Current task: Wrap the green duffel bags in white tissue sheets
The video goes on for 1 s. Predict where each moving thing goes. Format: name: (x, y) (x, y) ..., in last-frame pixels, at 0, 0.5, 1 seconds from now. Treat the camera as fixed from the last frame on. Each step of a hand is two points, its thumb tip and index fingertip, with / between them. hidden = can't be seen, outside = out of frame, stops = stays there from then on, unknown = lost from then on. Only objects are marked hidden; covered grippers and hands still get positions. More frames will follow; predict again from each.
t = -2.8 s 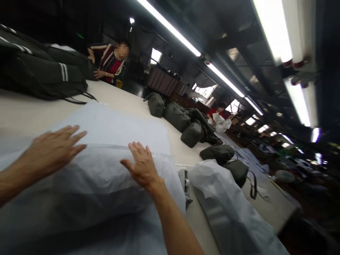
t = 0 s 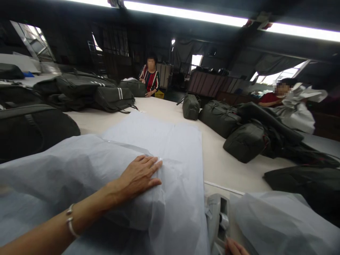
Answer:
duffel bag wrapped in white tissue: (101, 181) (94, 180) (99, 170)

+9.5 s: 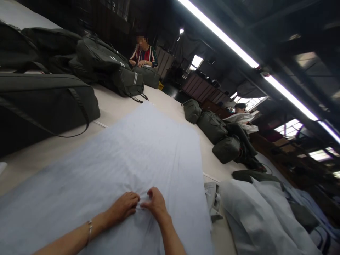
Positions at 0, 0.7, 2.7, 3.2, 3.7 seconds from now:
white tissue sheet: (130, 181) (135, 180) (156, 146) (155, 146) (158, 144)
left hand: (136, 209)/(136, 209) (143, 194)/(141, 194) (163, 140)/(163, 141) (162, 137)/(163, 140) (153, 136)/(155, 133)
right hand: (143, 203)/(147, 197) (156, 186)/(156, 191) (174, 152)/(174, 153) (183, 148)/(183, 151) (167, 147)/(166, 145)

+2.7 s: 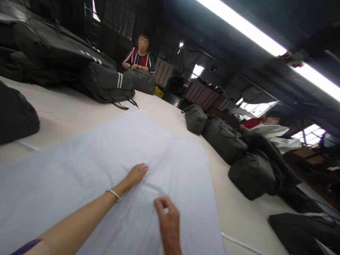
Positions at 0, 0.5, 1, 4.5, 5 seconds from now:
white tissue sheet: (135, 181) (136, 179) (135, 180) outside outside
left hand: (148, 169)/(149, 168) (146, 164)/(149, 167) (125, 165)/(132, 158) unknown
right hand: (164, 197)/(165, 196) (184, 182)/(184, 184) (151, 185)/(152, 180) unknown

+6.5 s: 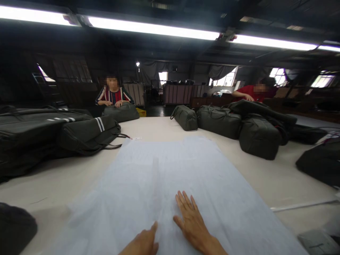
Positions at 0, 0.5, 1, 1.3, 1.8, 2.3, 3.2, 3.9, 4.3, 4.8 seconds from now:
white tissue sheet: (167, 198) (166, 200) (166, 198) (167, 197) (166, 200) (167, 200) (166, 200) (166, 200) (168, 202) (172, 207)
left hand: (152, 247)/(156, 225) outside/(170, 233) (158, 216)/(158, 195) (154, 219)/(155, 197) (156, 219)/(156, 197) (158, 226)/(160, 201) (158, 235)/(162, 201) (157, 237)/(163, 202) (168, 220)/(169, 212) (171, 226)/(173, 210)
right hand: (176, 218)/(176, 197) (167, 200)/(168, 178) (174, 194)/(176, 180) (173, 210)/(172, 192) (176, 227)/(172, 204) (178, 224)/(172, 205) (170, 200)/(168, 184) (171, 201)/(169, 188) (171, 200)/(168, 191) (172, 198)/(173, 185)

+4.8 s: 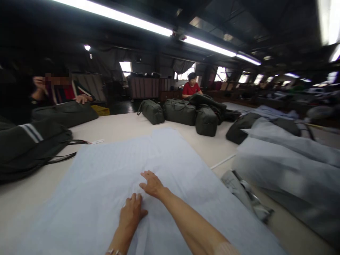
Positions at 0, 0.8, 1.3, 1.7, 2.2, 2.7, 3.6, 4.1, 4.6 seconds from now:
white tissue sheet: (141, 195) (146, 193) (146, 192) (144, 194) (137, 193) (139, 191) (141, 222) outside outside
strip of clear tape: hidden (262, 200) (269, 200) (203, 185) (141, 170) hidden hidden hidden hidden
left hand: (141, 211)/(142, 197) (143, 204)/(141, 195) (143, 204)/(142, 195) (141, 212)/(141, 195) (147, 216)/(142, 195) (148, 216)/(143, 197) (148, 211)/(142, 192) unknown
right hand: (141, 187)/(141, 176) (262, 202)/(257, 196) (270, 202)/(265, 202) unknown

